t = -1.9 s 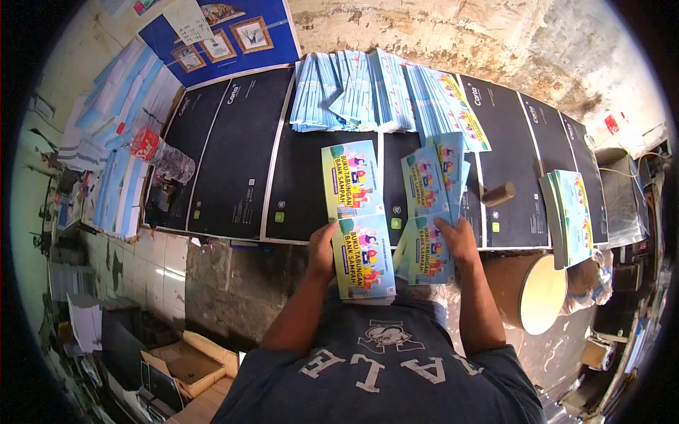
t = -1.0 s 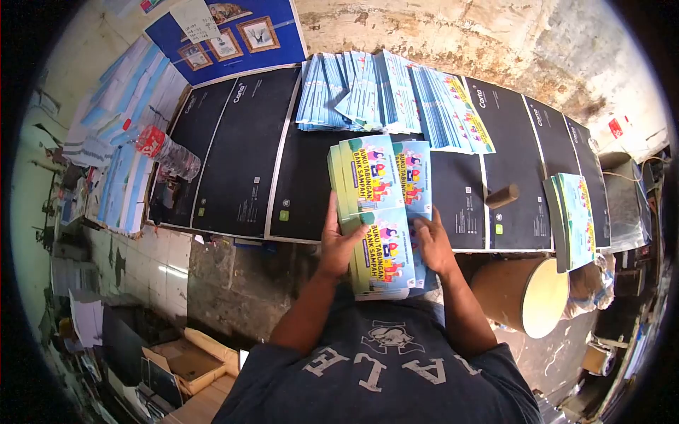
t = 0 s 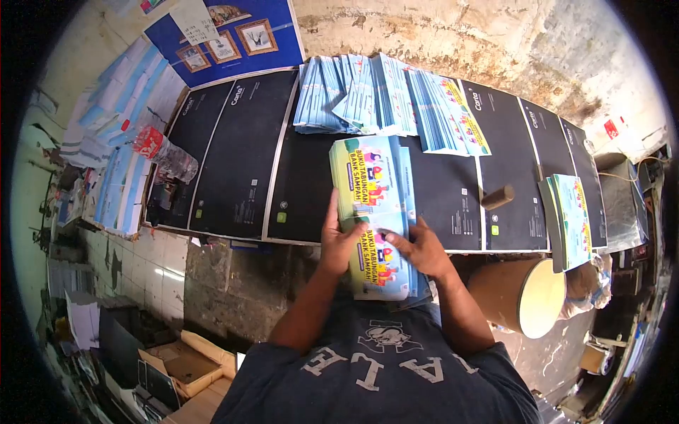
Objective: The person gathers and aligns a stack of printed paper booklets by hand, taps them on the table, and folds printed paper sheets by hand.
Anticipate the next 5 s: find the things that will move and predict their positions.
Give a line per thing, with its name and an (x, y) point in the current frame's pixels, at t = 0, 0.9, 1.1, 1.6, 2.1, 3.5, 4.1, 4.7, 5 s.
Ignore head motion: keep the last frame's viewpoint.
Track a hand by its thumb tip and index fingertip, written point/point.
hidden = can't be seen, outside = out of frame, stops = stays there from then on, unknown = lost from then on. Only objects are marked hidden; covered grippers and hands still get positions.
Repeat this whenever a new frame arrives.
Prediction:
stack of colorful blue booklets: (378, 218) (381, 220) (415, 214) (389, 217) (379, 220) (410, 219) (390, 221) (405, 218) (403, 223)
smaller bunch of colorful blue booklets: hidden hidden (337, 211) hidden hidden (349, 218) (347, 218) (345, 219) (342, 225)
left hand: (363, 223)/(338, 189) (359, 217)/(336, 187) (329, 213)/(308, 186) (343, 213)/(339, 193) (361, 225)/(366, 224) (327, 220)/(339, 219) (369, 223)/(374, 223) (341, 213)/(324, 186) (331, 215)/(336, 202)
right hand: (390, 238)/(398, 232) (394, 235)/(397, 232) (423, 231)/(420, 226) (403, 235)/(401, 225) (389, 239)/(400, 225) (414, 233)/(410, 231) (397, 237)/(403, 231) (411, 230)/(410, 233) (418, 228)/(412, 232)

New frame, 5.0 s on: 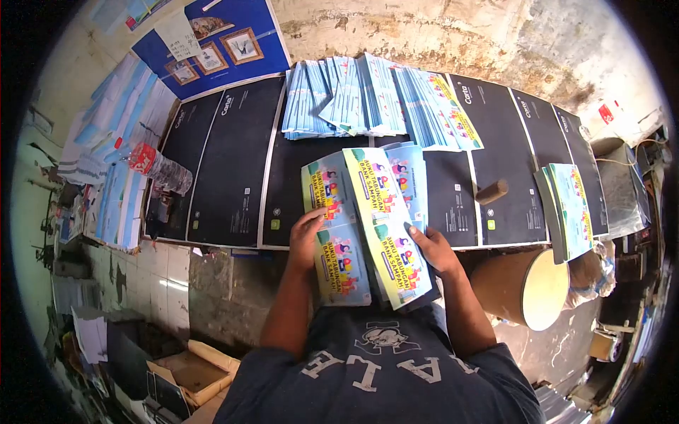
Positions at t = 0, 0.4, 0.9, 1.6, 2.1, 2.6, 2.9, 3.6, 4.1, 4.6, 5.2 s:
stack of colorful blue booklets: (395, 224) (379, 230) (406, 223) (381, 226) (381, 227) (394, 224) (376, 222) (379, 215) stops
smaller bunch of colorful blue booklets: (333, 229) (332, 228) (331, 227) hidden hidden (315, 227) hidden hidden hidden hidden hidden
left hand: (322, 219)/(327, 207) (348, 225)/(362, 227) (314, 217)/(327, 217) (362, 226)/(347, 194) (362, 224)/(340, 191) (297, 216)/(287, 194) (338, 215)/(320, 192) (343, 212)/(323, 188) (328, 205)/(320, 188) (354, 211)/(361, 211) (343, 207)/(349, 208)
right hand: (409, 228)/(405, 232) (390, 237)/(396, 234) (414, 236)/(410, 234) (386, 239)/(393, 233) (389, 241)/(396, 226) (393, 250)/(404, 224) (382, 233)/(411, 192) (387, 227)/(385, 200) (385, 212)/(383, 211) stops

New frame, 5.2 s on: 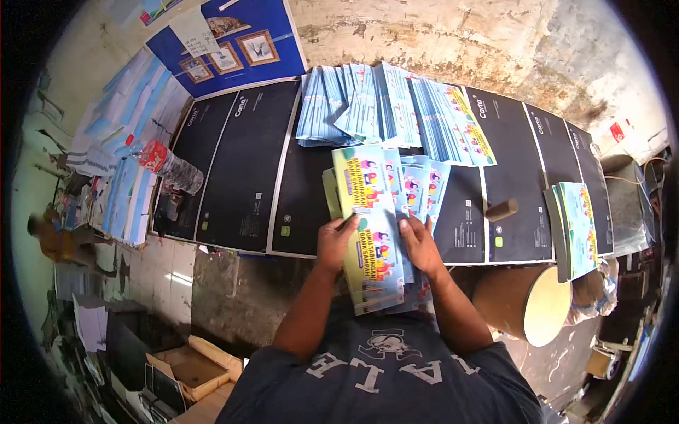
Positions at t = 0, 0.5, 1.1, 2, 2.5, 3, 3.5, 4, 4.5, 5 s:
left hand: (354, 219)/(360, 219) (339, 218)/(324, 192) (297, 213)/(285, 186) (361, 222)/(369, 223) (360, 220)/(363, 221) (358, 219)/(344, 192) (286, 214)/(280, 192) (355, 212)/(340, 189) (358, 220)/(363, 219) (350, 215)/(370, 213)

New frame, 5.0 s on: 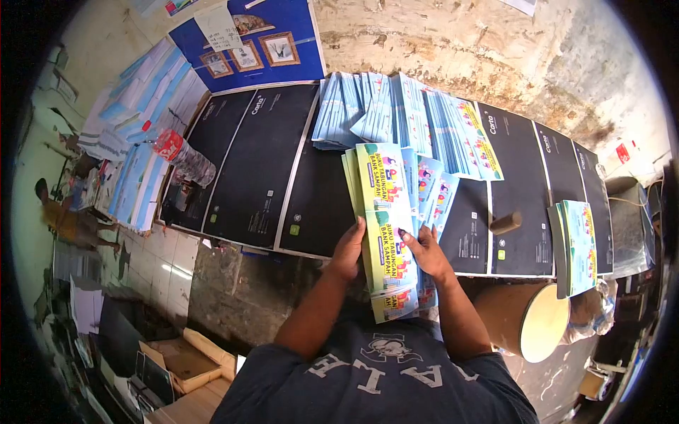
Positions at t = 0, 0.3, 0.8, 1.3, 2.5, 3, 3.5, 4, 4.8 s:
smaller bunch of colorful blue booklets: hidden (337, 226) (323, 220) hidden hidden hidden hidden hidden (326, 217)
left hand: (361, 217)/(380, 217) (325, 218)/(336, 215) (304, 209)/(319, 207) (363, 220)/(370, 220) (367, 223)/(367, 222) (367, 224)/(368, 226) (374, 221)/(359, 194) (370, 221)/(371, 221) (310, 207)/(316, 203)

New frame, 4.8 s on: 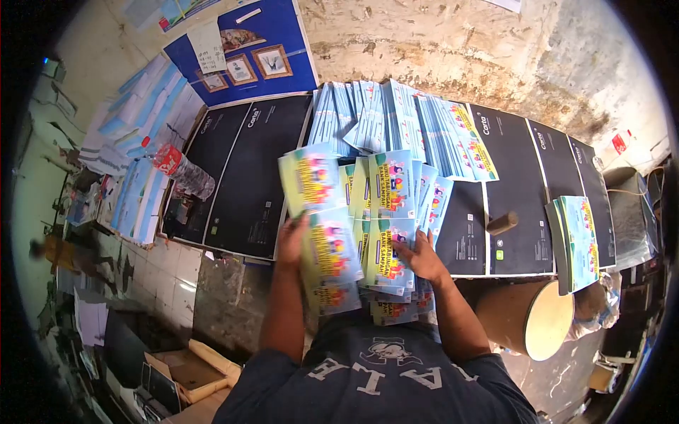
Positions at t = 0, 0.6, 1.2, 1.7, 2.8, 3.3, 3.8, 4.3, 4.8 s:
stack of colorful blue booklets: (395, 229) (396, 232) (385, 232) (380, 221) (356, 234) (354, 229) (341, 235) (374, 217) (383, 218)
left hand: (306, 217)/(312, 213) (323, 220)/(329, 216) (369, 230)/(357, 209) (350, 225)/(335, 205) (357, 231)/(346, 212) (341, 224)/(329, 203) (335, 250)/(317, 236) (360, 237)/(363, 186) (371, 236)/(376, 196)
right hand: (394, 251)/(395, 240) (392, 247)/(393, 240) (391, 256)/(398, 236) (389, 262)/(406, 222) (348, 203)/(343, 185) (368, 234)/(398, 213) (345, 252)/(361, 229) (386, 239)/(386, 195) (420, 238)/(418, 204)

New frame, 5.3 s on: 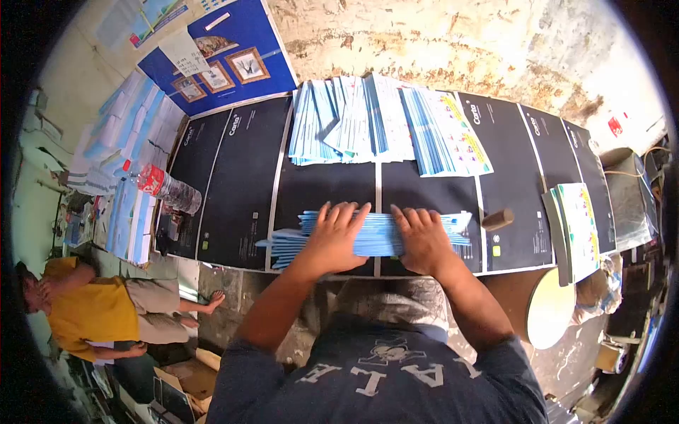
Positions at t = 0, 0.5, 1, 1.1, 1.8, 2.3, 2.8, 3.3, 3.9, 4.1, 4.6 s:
stack of colorful blue booklets: (369, 236) (364, 232) (355, 232) (354, 231) (364, 229) (371, 226) (376, 226) (375, 224) (385, 231) (384, 238) (384, 245)
left hand: (366, 257)/(367, 207) (369, 241)/(364, 228) (335, 243)/(333, 223) (335, 244)/(335, 220) (263, 223)/(294, 197) (324, 270)/(295, 210) (332, 240)/(329, 204) (316, 233)/(313, 226) (333, 264)/(319, 224) (336, 277)/(321, 237) (336, 268)/(320, 230)
right hand: (403, 253)/(399, 206) (387, 241)/(395, 227) (385, 244)/(392, 222) (381, 245)/(386, 220) (383, 254)/(381, 201) (381, 249)/(383, 205) (385, 243)/(381, 215) (434, 244)/(439, 213) (432, 253)/(452, 211) (431, 262)/(449, 219) (317, 275)/(317, 222)

